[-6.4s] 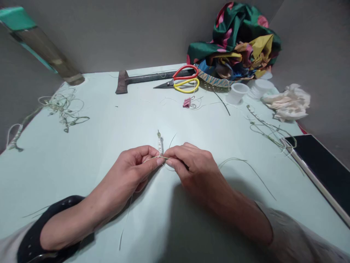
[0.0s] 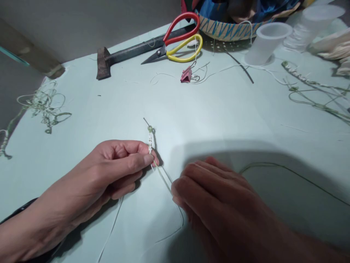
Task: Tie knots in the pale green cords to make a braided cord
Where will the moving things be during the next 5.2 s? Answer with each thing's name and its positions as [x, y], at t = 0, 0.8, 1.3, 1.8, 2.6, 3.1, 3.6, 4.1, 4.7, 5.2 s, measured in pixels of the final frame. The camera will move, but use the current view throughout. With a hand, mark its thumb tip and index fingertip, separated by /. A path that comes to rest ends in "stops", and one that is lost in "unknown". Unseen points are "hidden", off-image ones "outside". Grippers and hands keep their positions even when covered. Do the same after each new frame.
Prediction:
left hand: [162, 156]/[150, 172] [162, 154]/[148, 175] [163, 165]/[146, 178] [161, 167]/[144, 176] [161, 172]/[145, 174] [167, 166]/[146, 176] [163, 161]/[149, 176] [161, 161]/[152, 175] [162, 161]/[152, 178] [154, 163]/[149, 149]
right hand: [196, 190]/[187, 223] [202, 197]/[188, 225] [158, 188]/[163, 195] [190, 208]/[189, 230] [149, 158]/[161, 172] [170, 160]/[162, 165] [170, 156]/[165, 171] [174, 159]/[160, 162] [172, 157]/[168, 173] [169, 156]/[161, 171]

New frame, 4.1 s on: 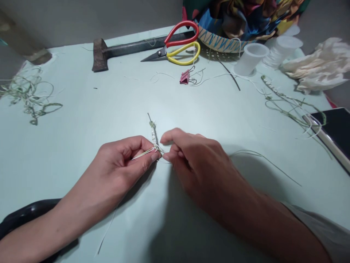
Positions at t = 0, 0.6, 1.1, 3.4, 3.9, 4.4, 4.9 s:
left hand: [163, 153]/[153, 167] [165, 153]/[153, 169] [158, 154]/[151, 143] unknown
right hand: [174, 152]/[161, 155] [173, 150]/[167, 165] [170, 149]/[163, 162] [204, 171]/[195, 190] [198, 172]/[183, 183] [195, 171]/[201, 184] [187, 165]/[178, 189]

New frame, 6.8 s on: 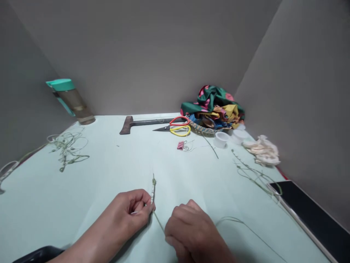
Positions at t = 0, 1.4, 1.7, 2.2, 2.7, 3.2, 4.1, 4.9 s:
left hand: [156, 203]/[143, 214] [161, 195]/[147, 207] [161, 195]/[159, 203] [167, 200]/[163, 196] [161, 196]/[154, 207] [160, 197]/[151, 211] [161, 197]/[151, 211] [159, 210]/[147, 221]
right hand: [176, 232]/[180, 245] [172, 220]/[170, 232] [173, 204]/[158, 180] [154, 212]/[140, 193] [157, 182]/[160, 169] [155, 183]/[158, 172] [150, 176]/[154, 172] [156, 213]/[156, 218]

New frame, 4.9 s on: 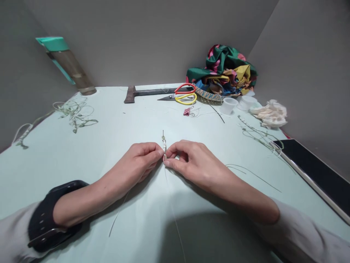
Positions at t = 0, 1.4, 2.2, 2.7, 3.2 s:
left hand: [170, 154]/[159, 164] [168, 159]/[158, 165] [173, 157]/[160, 165] [170, 154]/[161, 165] [155, 167]/[151, 180]
right hand: [166, 161]/[166, 163] [169, 160]/[173, 171] [168, 159]/[178, 172] [170, 163]/[181, 172] [171, 161]/[173, 172]

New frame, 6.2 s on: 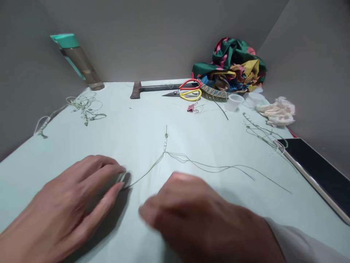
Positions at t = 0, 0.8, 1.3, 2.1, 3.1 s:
left hand: [115, 184]/[128, 178] [153, 153]/[147, 161] [167, 156]/[160, 166] [174, 192]/[156, 217] [179, 166]/[176, 167]
right hand: [157, 208]/[153, 218] [169, 160]/[171, 157] [164, 164]/[167, 150] [161, 163]/[166, 176] [160, 169]/[173, 176]

